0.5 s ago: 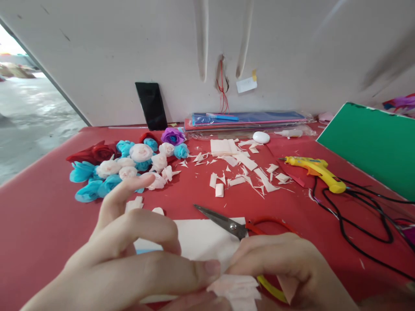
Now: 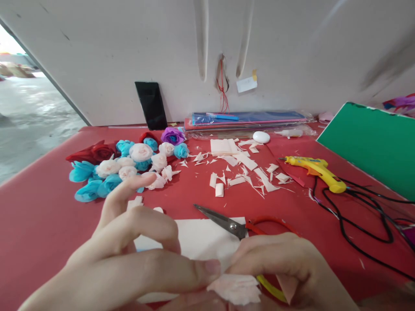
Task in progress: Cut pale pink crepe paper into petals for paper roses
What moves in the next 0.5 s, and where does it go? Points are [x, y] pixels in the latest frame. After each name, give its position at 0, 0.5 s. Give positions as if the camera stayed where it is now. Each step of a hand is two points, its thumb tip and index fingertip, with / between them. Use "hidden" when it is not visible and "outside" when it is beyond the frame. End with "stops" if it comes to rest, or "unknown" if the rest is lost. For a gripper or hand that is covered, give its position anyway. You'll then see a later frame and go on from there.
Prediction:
right hand: [230, 300]/outside [240, 275]/[233, 290]

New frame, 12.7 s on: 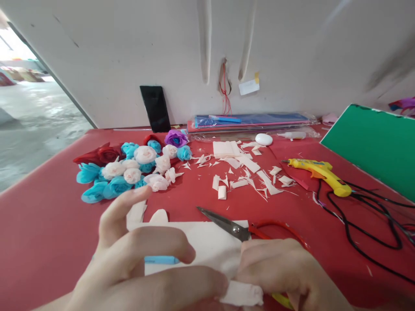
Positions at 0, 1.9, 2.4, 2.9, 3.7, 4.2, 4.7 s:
stack of pale pink crepe petals: [242, 294] [233, 225] [225, 231] [184, 206] [184, 219] [180, 219] [180, 218]
right hand: [233, 308]/outside [233, 217]/[234, 224] [228, 221]/[226, 227] [179, 200]/[182, 201] [178, 213]/[179, 215] [177, 221]/[180, 222] [184, 217]/[181, 220]

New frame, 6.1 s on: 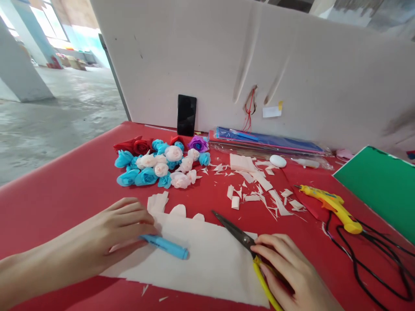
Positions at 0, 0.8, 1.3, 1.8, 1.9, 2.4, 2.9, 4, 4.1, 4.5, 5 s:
scissors with red and yellow handles: [251, 245] [256, 248] [268, 248] [289, 246] [291, 245] [295, 246] stops
folded pale pink crepe paper rectangle: [239, 162] [239, 162] [239, 162] [239, 162] [239, 162] [241, 162] [250, 151] [274, 208] [278, 205] [284, 221] [293, 234]
right hand: [266, 260]/[251, 252] [292, 279]/[262, 240] [294, 283]/[266, 237] [318, 276]/[284, 237] [318, 273]/[285, 235] [317, 275]/[284, 236] [321, 237]/[305, 232] [284, 201]/[269, 200] [289, 199]/[272, 196] [309, 207]/[307, 208] [315, 221]/[327, 238]

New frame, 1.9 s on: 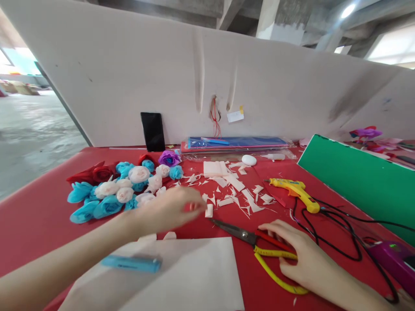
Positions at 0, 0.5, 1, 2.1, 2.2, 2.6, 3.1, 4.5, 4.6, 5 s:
folded pale pink crepe paper rectangle: [213, 168] [214, 168] [217, 156] [225, 210] [228, 207] [225, 223] [226, 234] [227, 242] [227, 243] [217, 212]
left hand: [203, 209]/[202, 214] [212, 169]/[211, 165] [209, 158]/[207, 157] [221, 204]/[223, 208] [222, 206]/[226, 206] [209, 205]/[216, 210] [208, 206]/[214, 220] [224, 236]/[220, 241] [224, 238]/[233, 244] [225, 223]/[227, 213]
right hand: [286, 258]/[257, 230] [287, 261]/[258, 231] [278, 225]/[266, 223] [229, 203]/[218, 204] [231, 200]/[220, 200] [242, 205]/[236, 207] [247, 216]/[246, 231] [238, 226]/[220, 214] [237, 226]/[218, 215] [224, 226]/[228, 218]

